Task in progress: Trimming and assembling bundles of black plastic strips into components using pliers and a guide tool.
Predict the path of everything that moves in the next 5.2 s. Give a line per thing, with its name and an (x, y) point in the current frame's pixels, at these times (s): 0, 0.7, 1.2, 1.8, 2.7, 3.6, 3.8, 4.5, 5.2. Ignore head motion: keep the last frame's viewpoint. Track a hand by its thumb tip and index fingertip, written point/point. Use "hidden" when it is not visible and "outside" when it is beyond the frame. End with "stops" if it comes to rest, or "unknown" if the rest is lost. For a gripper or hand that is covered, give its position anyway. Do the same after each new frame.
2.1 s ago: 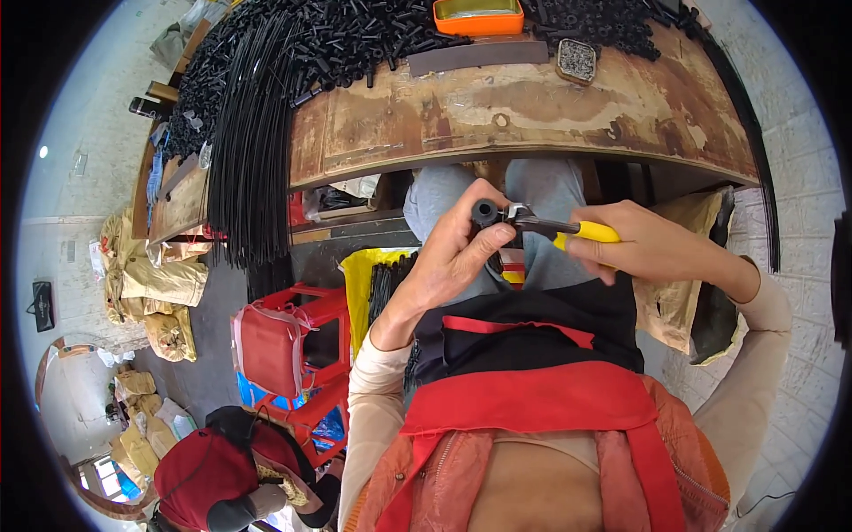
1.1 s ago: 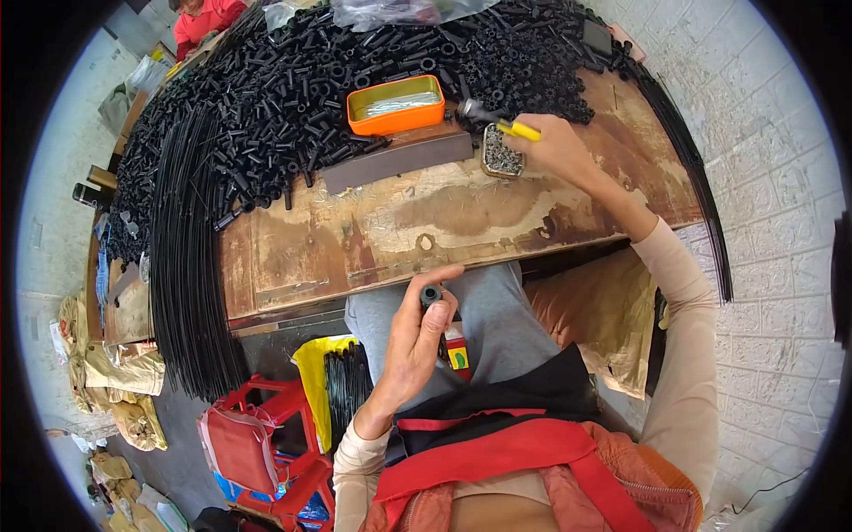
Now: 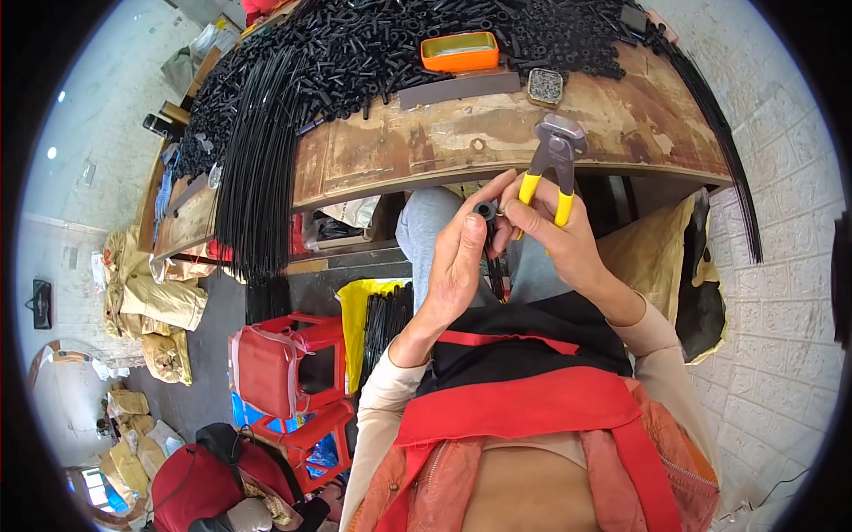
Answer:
yellow-handled pliers: (551, 180) (526, 166) (551, 228) (549, 237) (630, 125) (636, 138) stops
black rib bundle with plastic hub: (494, 253) (485, 243) (484, 242) (479, 242) hidden (380, 336) hidden hidden hidden
bundle of thin black ribs: hidden hidden hidden hidden hidden hidden hidden (689, 6) (374, 82)
left hand: (473, 214)/(507, 181) (460, 193)/(490, 158) (478, 197)/(510, 211) (469, 194)/(500, 206) unknown
right hand: (512, 207)/(507, 210) (515, 197)/(524, 186) (562, 247)/(548, 229) (558, 252)/(565, 274) (621, 138)/(631, 132) (732, 145)/(741, 147) (746, 136)/(756, 143) (688, 2)/(688, 18) outside/(447, 12)

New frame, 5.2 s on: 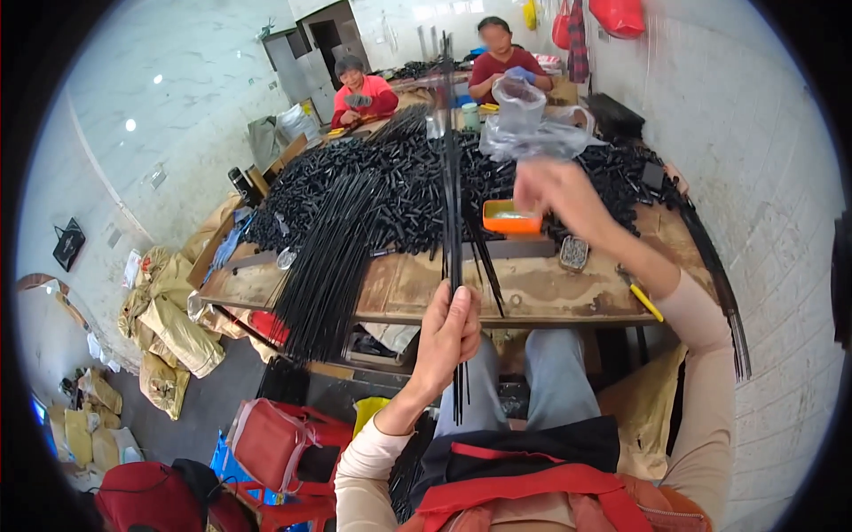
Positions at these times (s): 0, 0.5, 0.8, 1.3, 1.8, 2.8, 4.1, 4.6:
bundle of thin black ribs: (454, 246) (490, 267) (502, 278) (505, 257) (497, 303) (508, 302) (503, 287) (504, 280)
left hand: (467, 291)/(478, 301) (485, 287)/(513, 287) (495, 281)/(525, 281) (485, 248)/(521, 255) (467, 229)/(479, 224) (503, 309)/(507, 291) (507, 312)/(513, 296) (515, 313)/(523, 293)
right hand: (519, 170)/(508, 197) (476, 149)/(451, 164) (493, 167)/(465, 175) (493, 214)/(473, 210) (494, 337)/(485, 328) (502, 335)/(490, 314) (517, 246)/(528, 242) (510, 222)/(511, 221)

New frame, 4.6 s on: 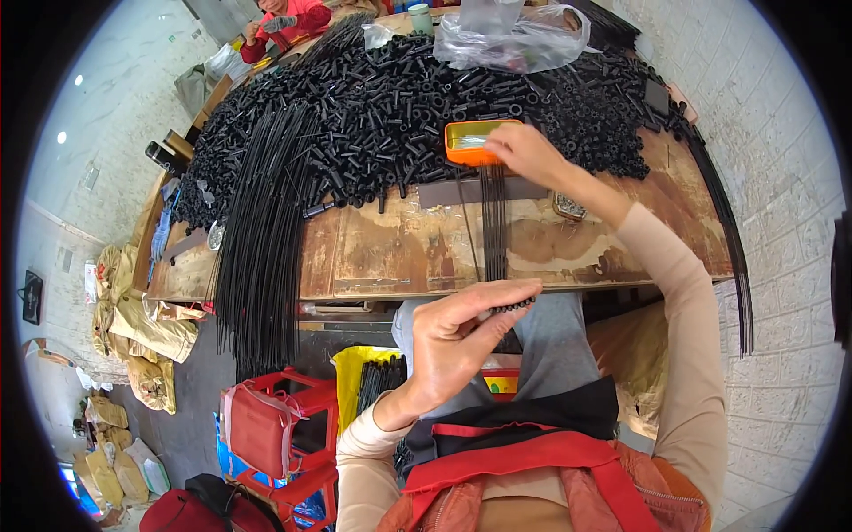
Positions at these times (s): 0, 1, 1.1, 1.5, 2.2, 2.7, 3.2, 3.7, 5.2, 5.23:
bundle of thin black ribs: (497, 266) (498, 293) (500, 295) (498, 298) (499, 299) (493, 254) (493, 239) (493, 242) hidden hidden
thin metal wire: hidden hidden hidden (521, 242) (530, 247) (465, 256) (485, 262) (504, 269) hidden hidden
left hand: (515, 315)/(528, 289) (504, 263)/(507, 233) (502, 260)/(507, 234) (495, 253)/(504, 230) (501, 264)/(507, 234) (501, 303)/(516, 249) (506, 308)/(525, 256) (503, 302)/(521, 247) unknown
right hand: (492, 150)/(492, 147) (579, 261)/(527, 240) (582, 265)/(526, 244) (578, 259)/(525, 239) (593, 265)/(569, 235) (534, 146)/(528, 138) (503, 143)/(499, 142) (510, 147)/(506, 145) (532, 175)/(520, 167) (532, 175)/(520, 167)

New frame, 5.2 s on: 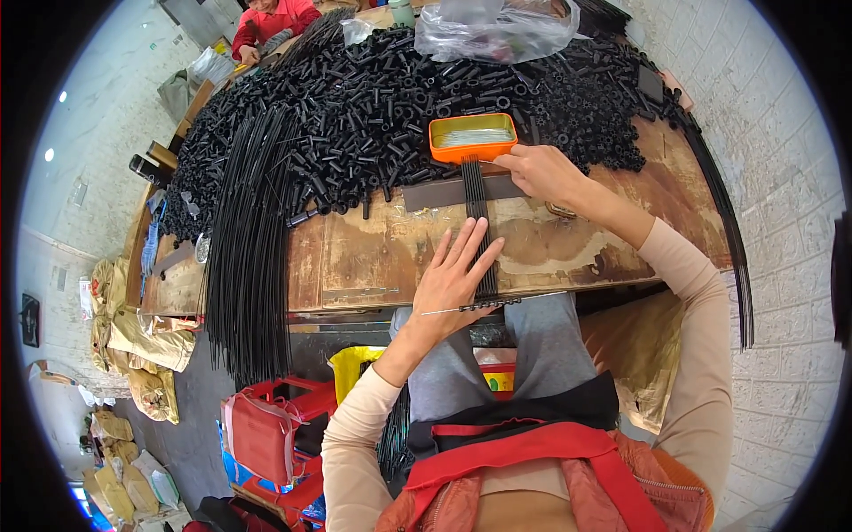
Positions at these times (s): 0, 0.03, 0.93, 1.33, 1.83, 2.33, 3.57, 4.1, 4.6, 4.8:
bundle of thin black ribs: hidden hidden (481, 252) (482, 252) (482, 248) (482, 286) (486, 323) (486, 325) (480, 295) (484, 278)
thin metal wire: hidden hidden (499, 304) (505, 303) (516, 308) hidden (491, 464) (495, 463) (476, 393) (476, 307)
right hand: (518, 172)/(505, 164) (518, 172)/(505, 164) (494, 161)/(491, 157) (488, 162)/(480, 156) (472, 129)/(474, 127) (487, 130)/(485, 128) (498, 170)/(488, 168) (495, 167)/(490, 162) (523, 292)/(487, 249) (488, 340)/(470, 319)

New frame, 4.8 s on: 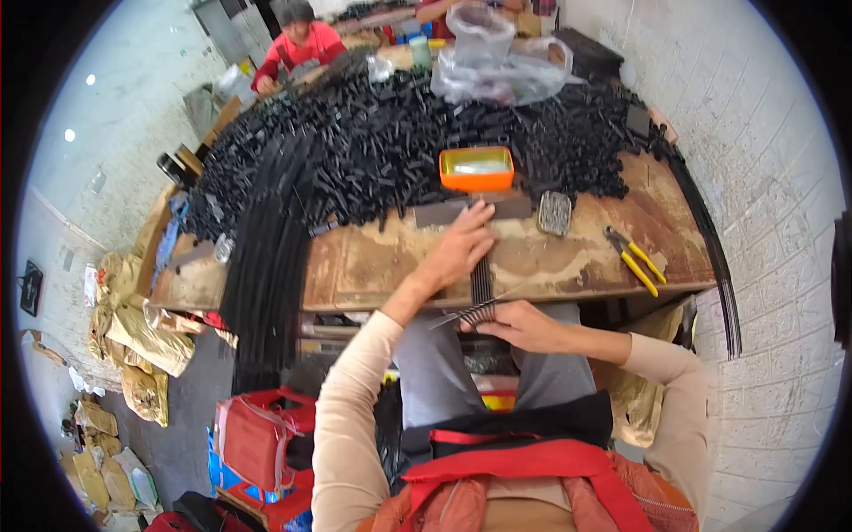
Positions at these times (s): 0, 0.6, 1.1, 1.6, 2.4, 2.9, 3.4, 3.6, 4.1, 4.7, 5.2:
bundle of thin black ribs: (481, 286) (511, 236) (504, 259) (521, 312) (513, 323) (506, 316) (502, 318) (484, 332) (524, 449) stops
thin metal wire: (473, 310) outside hidden hidden hidden hidden hidden hidden (476, 333) (480, 334) (485, 332)
thin metal wire: hidden hidden hidden hidden hidden hidden hidden hidden (472, 337) (484, 337) (490, 336)
short black plastic hub: hidden hidden hidden hidden hidden hidden hidden (489, 242) (411, 304) (420, 322) (448, 335)
black plastic runner sleeve: hidden hidden hidden hidden hidden hidden (365, 231) (466, 248) (399, 328) (425, 352) (434, 364)
left hand: (489, 249)/(493, 239) (540, 350)/(544, 359) (451, 268)/(466, 218) (510, 345)/(512, 320) (425, 324)/(430, 312) (326, 233)/(325, 227) (385, 223)/(383, 214) (497, 260)/(500, 254) (411, 304)/(420, 303) (428, 325)/(432, 315) (444, 339)/(454, 335)
right hand: (483, 340)/(467, 322) (491, 190)/(480, 195) (492, 248)/(500, 234) (520, 270)/(506, 294) (510, 321)/(508, 314) (497, 314)/(497, 311) (495, 314)/(489, 315) (498, 321)/(472, 337) (485, 383)/(481, 382) stops

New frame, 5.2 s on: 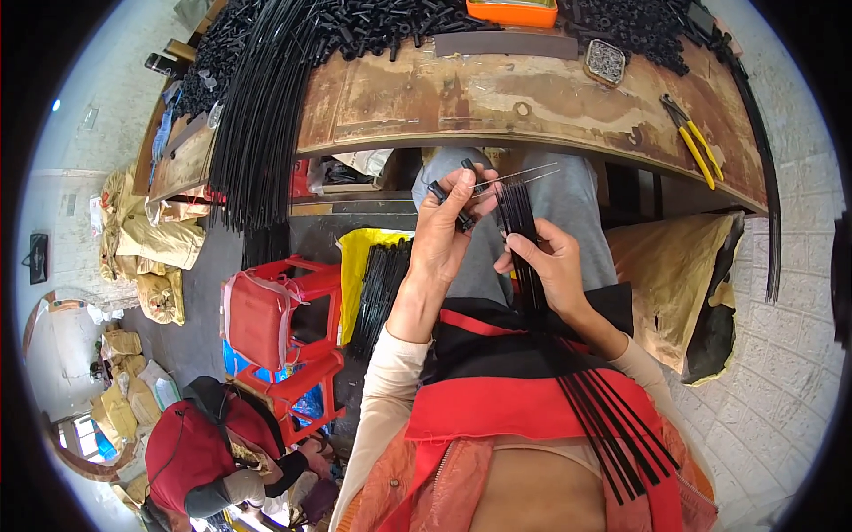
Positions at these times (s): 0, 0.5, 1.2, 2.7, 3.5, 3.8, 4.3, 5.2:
thin metal wire: (516, 174) (515, 174) (515, 173) (506, 180) (498, 181) (504, 181) (508, 185) (509, 192)
thin metal wire: (520, 182) (518, 182) (518, 181) (509, 187) (503, 185) (509, 186) (512, 188) (511, 199)
short black plastic hub: (470, 170) (469, 171) (476, 172) (476, 177) (476, 177) (480, 178) (488, 182) (482, 193)
black plastic runner sleeve: (450, 206) (447, 207) (449, 210) (453, 224) (452, 225) (458, 226) (467, 229) (461, 238)
left hand: (464, 175)/(477, 172) (463, 175)/(464, 153) (467, 178)/(474, 161) (478, 197)/(479, 172) (473, 198)/(479, 175) (476, 198)/(483, 174) (483, 198)/(511, 186) (475, 211)/(503, 202)
right hand: (512, 238)/(509, 239) (512, 236)/(509, 238) (511, 236)/(509, 239) (506, 223)/(501, 219) (505, 220)/(493, 219) (509, 222)/(497, 223) (516, 225)/(499, 216) (514, 233)/(495, 224)

